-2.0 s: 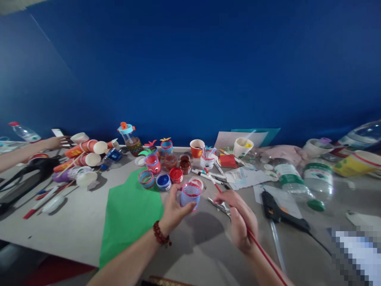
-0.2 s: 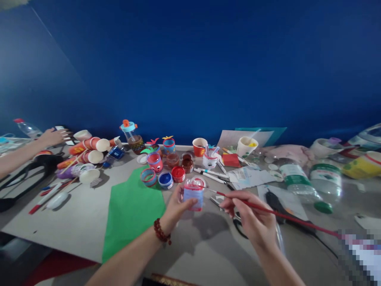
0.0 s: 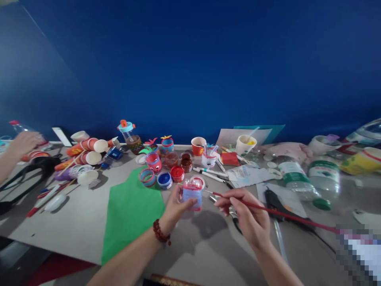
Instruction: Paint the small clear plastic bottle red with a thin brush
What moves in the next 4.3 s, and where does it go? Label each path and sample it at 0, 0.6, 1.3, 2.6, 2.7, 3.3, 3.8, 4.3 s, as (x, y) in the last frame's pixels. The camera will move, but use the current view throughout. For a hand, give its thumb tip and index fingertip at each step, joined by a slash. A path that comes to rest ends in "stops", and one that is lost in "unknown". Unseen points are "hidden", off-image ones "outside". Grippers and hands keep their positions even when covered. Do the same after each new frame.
thin red paintbrush: (268, 211) (265, 210) (264, 215) (265, 217) (265, 218) (266, 217) (269, 213) (270, 210)
right hand: (233, 196)/(224, 198) (224, 195)/(216, 198) (223, 198)/(214, 202) (227, 197)/(217, 201) (225, 198)/(216, 201) (227, 197)/(218, 200) (230, 194)/(220, 199) (232, 192)/(223, 198)

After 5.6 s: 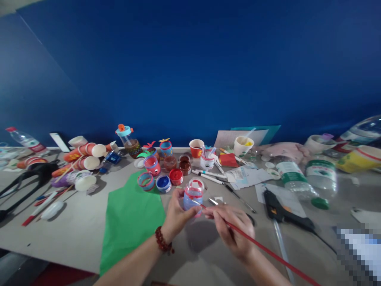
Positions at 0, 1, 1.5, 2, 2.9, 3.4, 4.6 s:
thin red paintbrush: (250, 239) (251, 235) (255, 234) (258, 234) (262, 228) (266, 225) (260, 226)
right hand: (215, 211)/(205, 214) (219, 210)/(209, 213) (221, 208)/(210, 211) (223, 209)/(213, 211) (226, 203)/(216, 207) (230, 201)/(220, 205) (220, 204)/(211, 205)

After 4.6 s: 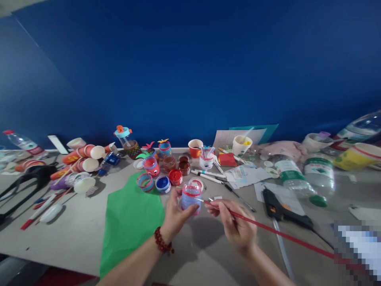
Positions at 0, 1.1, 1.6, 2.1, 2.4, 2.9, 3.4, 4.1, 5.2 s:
thin red paintbrush: (259, 225) (261, 223) (265, 218) (267, 208) (269, 223) (269, 223) (270, 214) (248, 229) (260, 235)
left hand: (196, 204)/(185, 192) (195, 203)/(185, 193) (195, 203)/(186, 192) (192, 202)/(189, 191) (193, 204)/(190, 191) (193, 204)/(190, 191) (191, 204)/(190, 190) (186, 201)/(192, 189) (194, 205)/(193, 189)
right hand: (219, 204)/(211, 205) (223, 202)/(214, 205) (226, 197)/(217, 201) (246, 194)/(233, 198) (234, 203)/(221, 206) (233, 201)/(221, 204) (234, 196)/(223, 201) (235, 219)/(218, 203) (233, 216)/(220, 224)

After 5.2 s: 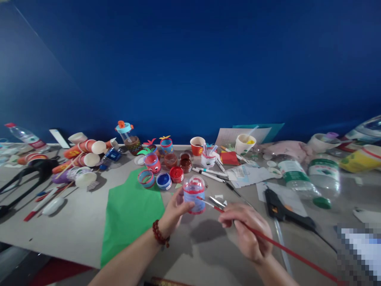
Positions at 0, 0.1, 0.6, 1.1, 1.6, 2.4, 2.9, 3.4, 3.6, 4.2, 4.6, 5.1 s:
thin red paintbrush: (262, 236) (262, 237) (264, 234) (269, 228) (268, 225) (265, 233) (271, 221) (239, 224) (230, 221) (225, 223) (256, 234) (247, 222)
left hand: (194, 202)/(194, 186) (195, 203)/(195, 187) (195, 204)/(195, 187) (194, 203)/(194, 187) (194, 203)/(194, 188) (197, 203)/(193, 190) (193, 202)/(191, 187) (187, 201)/(191, 185) (187, 201)/(191, 186) (194, 205)/(192, 186) (184, 202)/(191, 187) (197, 212)/(191, 189)
right hand: (234, 216)/(222, 223) (235, 215)/(222, 222) (232, 213)/(220, 219) (240, 211)/(228, 215) (237, 207)/(225, 211) (231, 211)/(219, 214) (236, 201)/(226, 205) (221, 198)/(212, 193) (211, 199)/(208, 195) (206, 201)/(207, 194) (239, 204)/(221, 193) (227, 195)/(220, 188)

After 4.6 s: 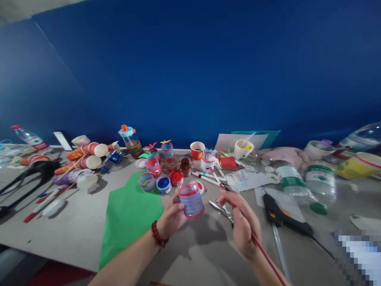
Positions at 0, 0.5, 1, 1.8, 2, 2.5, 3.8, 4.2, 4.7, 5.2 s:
small blue plastic bottle with red stripes: (191, 200) (195, 204) (197, 203) (195, 203) (195, 204) (195, 204) (121, 168) (137, 168) stops
thin red paintbrush: (252, 236) (244, 225) (234, 227) (225, 228) (225, 229) (224, 228) (231, 217) (231, 217) (239, 226) (246, 227)
left hand: (184, 205)/(190, 190) (196, 215)/(191, 192) (199, 214)/(194, 193) (196, 211)/(195, 193) (196, 211)/(195, 194) (198, 212)/(195, 195) (122, 166)/(118, 163) (136, 166)/(134, 162) (136, 174)/(129, 166) (186, 221)/(184, 223)
right hand: (236, 207)/(219, 196) (226, 198)/(219, 191) (211, 200)/(211, 188) (205, 203)/(203, 202) (205, 203)/(204, 203) (205, 204)/(204, 205) (217, 200)/(210, 192) (216, 197)/(210, 189) (226, 198)/(214, 190) (230, 195)/(216, 189)

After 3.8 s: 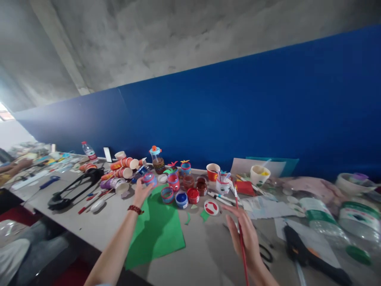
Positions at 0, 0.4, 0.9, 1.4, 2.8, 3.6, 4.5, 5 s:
small blue plastic bottle with red stripes: (149, 180) (160, 181) stops
thin red paintbrush: (241, 234) (242, 235) (249, 244) (256, 248) (272, 187) (211, 189) (197, 182) (233, 189)
small clear plastic bottle with brown paint: (188, 182) (188, 182) (188, 182) (188, 182) (188, 182) (188, 182) (188, 177) (208, 185)
left hand: (150, 178)/(147, 175) (159, 180)/(158, 176) (160, 186)/(155, 179) (201, 228)/(199, 233) (228, 268)/(228, 266) (228, 267)/(227, 265) (228, 267)/(228, 264) (211, 225)/(210, 223)
right hand: (228, 217)/(223, 209) (228, 215)/(223, 207) (237, 216)/(226, 208) (241, 215)/(229, 208) (241, 170)/(238, 180) (201, 178)/(196, 177) (194, 179)/(188, 178) (215, 181)/(213, 181)

